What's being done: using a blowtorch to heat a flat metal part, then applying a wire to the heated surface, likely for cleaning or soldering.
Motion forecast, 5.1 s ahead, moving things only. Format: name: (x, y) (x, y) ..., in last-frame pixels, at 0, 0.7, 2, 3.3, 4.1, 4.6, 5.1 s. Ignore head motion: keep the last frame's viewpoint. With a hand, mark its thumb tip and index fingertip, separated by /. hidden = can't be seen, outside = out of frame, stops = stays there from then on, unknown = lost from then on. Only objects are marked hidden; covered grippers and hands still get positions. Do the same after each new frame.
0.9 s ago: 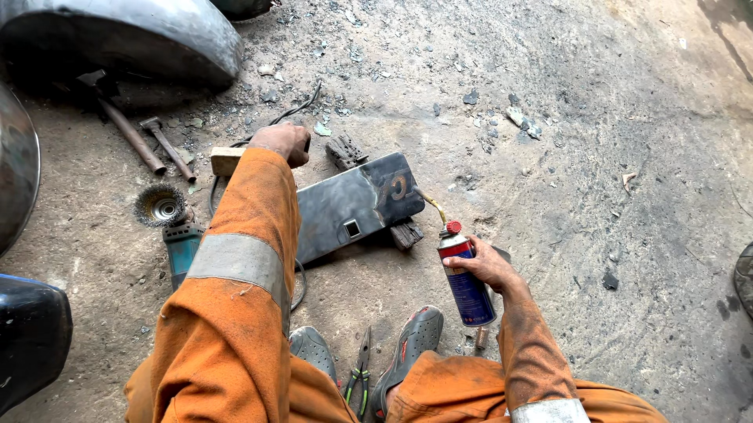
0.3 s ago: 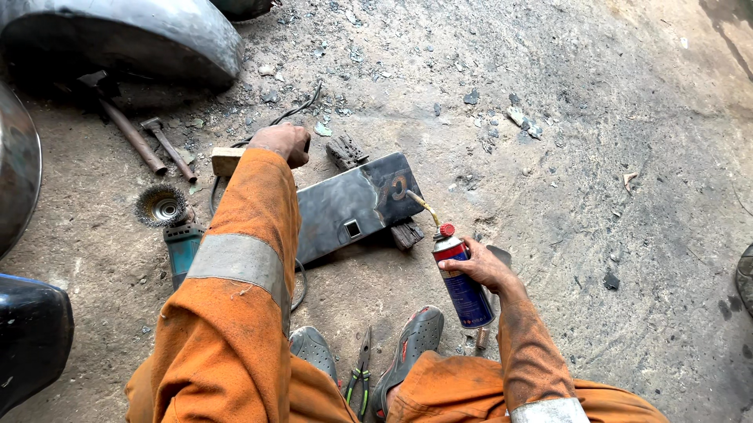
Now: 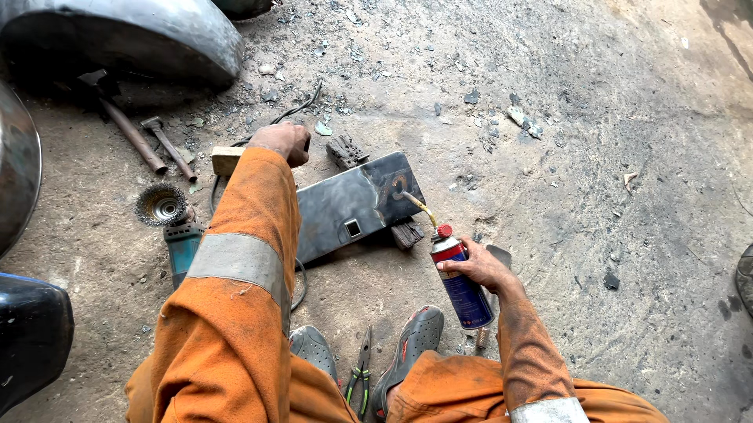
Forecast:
blowtorch with blue and red gas canister: (460, 276) (457, 278) (443, 273) (446, 251) (439, 255) (429, 259) (434, 254)
left hand: (304, 155)/(302, 155) (305, 155)/(301, 154) (290, 161)/(285, 157) (279, 165)/(273, 161) stops
right hand: (435, 268)/(443, 248) (433, 270)/(441, 248) (415, 265)/(424, 243) (420, 235)/(433, 231) (413, 241)/(425, 235) (403, 247)/(415, 239) (407, 239)/(419, 235)

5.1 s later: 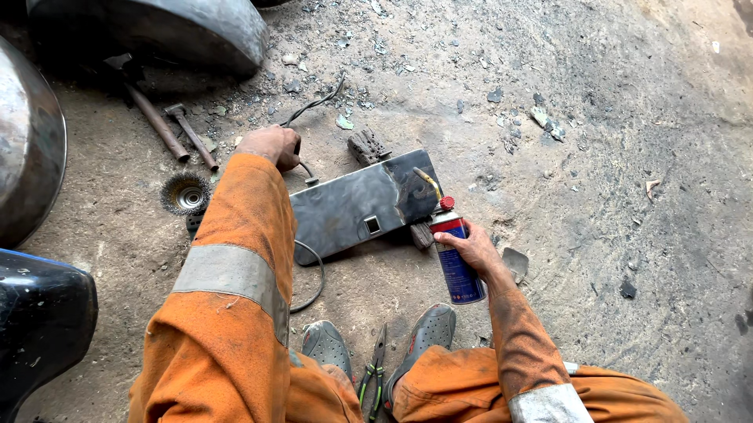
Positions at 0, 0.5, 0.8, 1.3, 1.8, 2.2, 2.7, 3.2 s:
blowtorch with blue and red gas canister: (456, 255) (459, 246) (446, 239) (439, 247) (441, 258) (443, 271) (438, 281) (447, 298)
left hand: (298, 160)/(292, 155) (291, 162)/(298, 157) (308, 151)/(314, 152) (396, 221)/(397, 208) (436, 241)/(447, 210) (442, 237)/(436, 217) (439, 247)/(431, 231) (449, 254)/(440, 239)
right hand: (430, 239)/(441, 234) (440, 227)/(448, 220) (428, 222)/(439, 221) (414, 233)/(430, 226) (414, 237)/(428, 228) (416, 253)/(428, 240) (417, 269)/(436, 252) (427, 280)/(438, 269)

